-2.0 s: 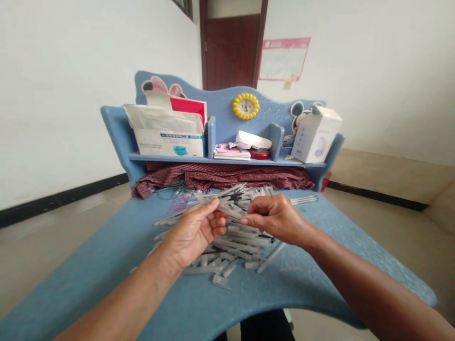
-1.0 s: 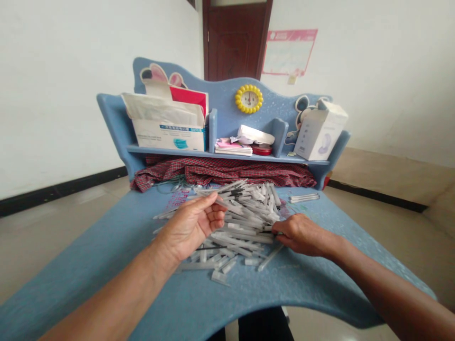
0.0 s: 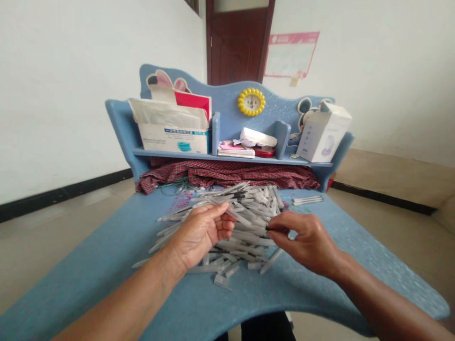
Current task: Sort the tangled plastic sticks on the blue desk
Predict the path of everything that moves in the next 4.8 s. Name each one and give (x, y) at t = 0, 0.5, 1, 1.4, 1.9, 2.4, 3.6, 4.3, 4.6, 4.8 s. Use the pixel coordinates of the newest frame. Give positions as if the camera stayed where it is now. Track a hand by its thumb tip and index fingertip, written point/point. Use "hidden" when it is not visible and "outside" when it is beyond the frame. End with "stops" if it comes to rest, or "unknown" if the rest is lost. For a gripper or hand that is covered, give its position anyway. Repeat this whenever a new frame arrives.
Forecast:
small black pen end plug: (268, 227) (256, 229) (255, 230) (259, 222) (261, 221) hidden hidden hidden hidden hidden
left hand: (229, 207)/(231, 212) (231, 208)/(232, 214) (232, 209)/(233, 215) (232, 209)/(233, 213) (232, 209)/(233, 211) (231, 208)/(233, 211) (236, 210)/(236, 210) (241, 215)/(245, 210) (233, 205)/(237, 209) (234, 206)/(237, 211)
right hand: (274, 233)/(269, 235) (261, 236)/(257, 239) (261, 236)/(256, 241) (261, 229)/(258, 226) (256, 227)/(258, 227) (258, 228)/(257, 233) (260, 226)/(259, 232) (270, 212)/(269, 234) (288, 226)/(290, 232) (291, 235)/(290, 239)

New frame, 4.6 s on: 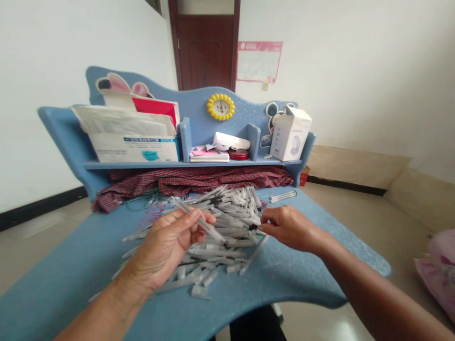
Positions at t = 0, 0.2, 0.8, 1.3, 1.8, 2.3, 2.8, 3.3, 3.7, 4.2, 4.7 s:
translucent gray pen barrel: (200, 222) (200, 222) (202, 244) (201, 281) (202, 279) (208, 276) (210, 282) (210, 259) (236, 257) (279, 198) (275, 199)
translucent pen cap: hidden hidden hidden (251, 233) (251, 235) (249, 248) (246, 260) hidden hidden hidden hidden
left hand: (204, 215)/(208, 218) (205, 215)/(208, 220) (214, 222)/(225, 224) (232, 259)/(238, 276) (231, 259)/(235, 279) (232, 264)/(235, 288) (237, 272)/(232, 298) (230, 243)/(230, 260) (240, 263)/(241, 272) (240, 260)/(238, 269) (235, 260)/(235, 269)
right hand: (262, 226)/(265, 232) (267, 235)/(267, 239) (266, 232)/(266, 231) (259, 236)/(262, 241) (259, 239)/(256, 239) (257, 253)/(253, 252) (256, 261)/(255, 262) (233, 234)/(236, 230) (241, 232)/(248, 238) (285, 200)/(285, 202) (281, 201)/(281, 203)

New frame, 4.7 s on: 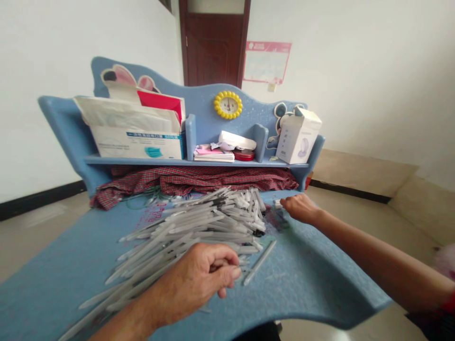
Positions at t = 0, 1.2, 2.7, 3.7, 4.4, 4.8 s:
translucent gray pen barrel: (280, 203) (291, 207) hidden hidden hidden hidden
translucent gray pen barrel: hidden (221, 244) (172, 211) (192, 215) stops
left hand: (240, 271)/(239, 280) (236, 255)/(236, 245) (179, 210)/(181, 216) (189, 209)/(194, 218) stops
right hand: (286, 206)/(286, 207) (245, 264)/(247, 270) (272, 225)/(275, 238) (242, 229)/(245, 233) (235, 217)/(233, 217) (232, 217)/(233, 218)

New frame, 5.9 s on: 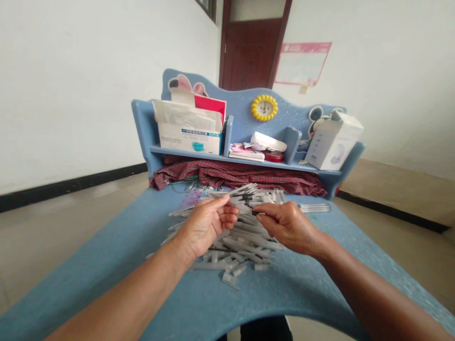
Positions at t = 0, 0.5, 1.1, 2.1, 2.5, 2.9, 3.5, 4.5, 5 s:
left hand: (231, 198)/(233, 204) (231, 199)/(232, 205) (231, 199)/(234, 205) (233, 200)/(234, 204) (234, 202)/(235, 206) (235, 202)/(237, 206) (236, 202)/(237, 206) (239, 204)/(239, 206) (243, 205)/(243, 206)
right hand: (260, 218)/(251, 221) (262, 217)/(253, 219) (261, 219)/(254, 226) (259, 219)/(255, 218) (260, 219)/(256, 222) (258, 214)/(256, 224) (258, 218)/(258, 222) (259, 216)/(262, 231) (261, 215)/(262, 231)

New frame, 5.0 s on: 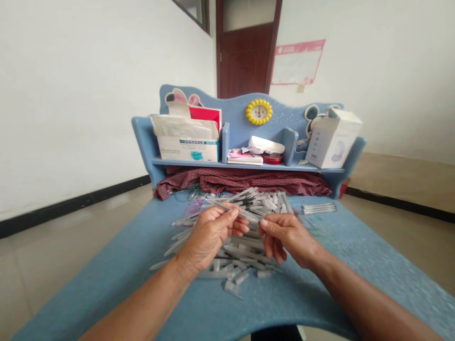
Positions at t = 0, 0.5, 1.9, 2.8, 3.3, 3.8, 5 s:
translucent gray pen barrel: (238, 212) (233, 204) (247, 273) (249, 271) (248, 269) (260, 257) (314, 206)
translucent pen cap: hidden hidden (289, 239) (283, 252) hidden hidden hidden
left hand: (241, 212)/(242, 213) (237, 205)/(240, 208) (268, 261)/(273, 277) (270, 264)/(270, 290) (267, 261)/(266, 286) (270, 253)/(266, 271) (256, 226)/(255, 230)
right hand: (260, 221)/(262, 237) (271, 212)/(274, 226) (293, 243)/(292, 242) (290, 255)/(289, 257) (284, 254)/(287, 255) (276, 242)/(272, 243) (321, 212)/(317, 213)

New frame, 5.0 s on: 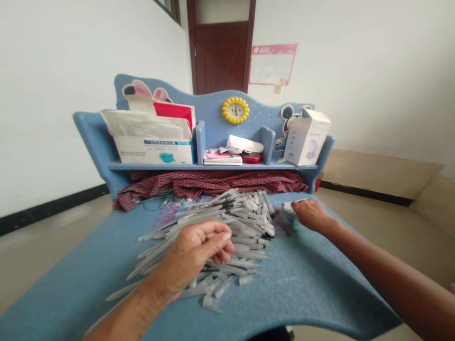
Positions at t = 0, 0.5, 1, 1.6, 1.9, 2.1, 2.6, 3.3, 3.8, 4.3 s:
translucent gray pen barrel: hidden (239, 225) (249, 214) (221, 226) (198, 213) (196, 212) (192, 214) (197, 217) (216, 222) (206, 214)
thin black ink refill: hidden hidden hidden hidden hidden (244, 226) (248, 237) (236, 233) hidden hidden
left hand: (234, 235)/(234, 238) (224, 227)/(224, 235) (226, 231)/(227, 240) (212, 219)/(216, 217) (201, 214)/(204, 214) (198, 213)/(201, 213) (196, 214)/(198, 215) (200, 215)/(201, 216) (213, 220)/(215, 218) (206, 216)/(209, 213)
right hand: (300, 210)/(296, 211) (246, 232)/(251, 231) (268, 216)/(269, 226) (242, 242)/(244, 239) (250, 230)/(253, 236) (259, 226)/(261, 235) (275, 244)/(279, 259) (264, 247)/(266, 260) (225, 241)/(239, 241) (279, 234)/(277, 238)

